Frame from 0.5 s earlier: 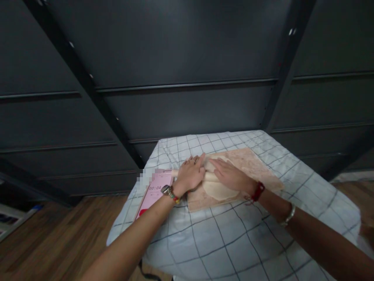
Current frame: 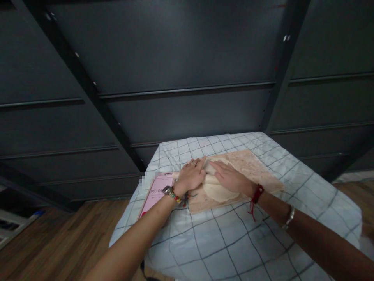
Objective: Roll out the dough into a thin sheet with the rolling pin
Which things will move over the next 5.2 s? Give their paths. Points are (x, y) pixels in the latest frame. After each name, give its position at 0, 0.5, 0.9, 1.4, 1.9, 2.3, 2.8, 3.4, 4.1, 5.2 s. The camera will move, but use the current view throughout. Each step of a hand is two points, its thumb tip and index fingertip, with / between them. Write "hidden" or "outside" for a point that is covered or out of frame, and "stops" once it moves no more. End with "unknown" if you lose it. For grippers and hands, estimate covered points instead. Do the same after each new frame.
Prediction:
wooden rolling pin: (209, 179) (209, 175) (211, 173) (219, 167) (215, 166) (215, 159) (215, 158) (214, 165) (215, 167) (218, 168)
left hand: (203, 168)/(205, 156) (202, 166)/(202, 156) (200, 162)/(199, 152) (205, 163)/(204, 154) (201, 153)/(199, 148) (199, 145)/(199, 144) (203, 146)/(202, 145) (205, 160)/(208, 156) (207, 160)/(210, 158) (205, 161)/(206, 156)
right hand: (216, 171)/(209, 162) (216, 167)/(211, 157) (216, 161)/(214, 163) (235, 160)/(238, 161) (225, 154)/(225, 156) (230, 165)/(230, 163) (225, 154)/(226, 149) (219, 157)/(218, 151) (222, 160)/(218, 157) (225, 161)/(219, 156)

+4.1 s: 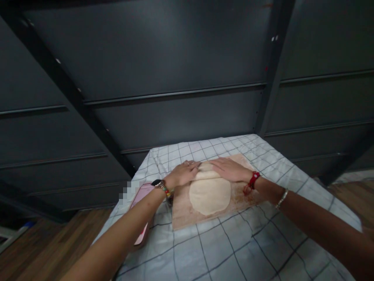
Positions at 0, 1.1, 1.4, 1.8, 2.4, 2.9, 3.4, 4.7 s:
left hand: (197, 168)/(201, 165) (195, 169)/(197, 163) (195, 171)/(196, 163) (191, 166)/(190, 156) (194, 171)/(194, 160) (195, 174)/(196, 162) (194, 170)/(192, 158) (197, 172)/(196, 161)
right hand: (212, 168)/(209, 164) (215, 169)/(210, 163) (218, 171)/(211, 168) (219, 165)/(218, 167) (226, 170)/(215, 168) (227, 171)/(215, 168) (223, 162)/(219, 155) (218, 174)/(216, 180)

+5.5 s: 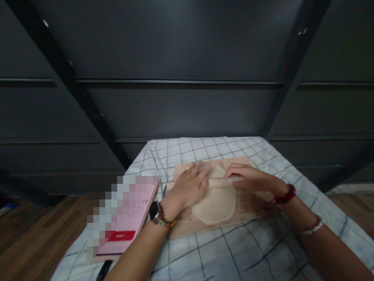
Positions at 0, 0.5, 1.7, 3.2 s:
left hand: (207, 177)/(209, 165) (207, 173)/(207, 165) (201, 178)/(197, 168) (203, 184)/(199, 174)

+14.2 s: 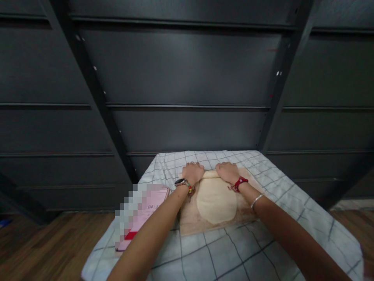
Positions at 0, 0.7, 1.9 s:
wooden rolling pin: (210, 174) (212, 183) (212, 180)
left hand: (201, 168)/(199, 171) (206, 186)/(204, 175) (206, 180)/(203, 174)
right hand: (216, 178)/(218, 170) (220, 186)/(218, 177) (217, 179)/(213, 176)

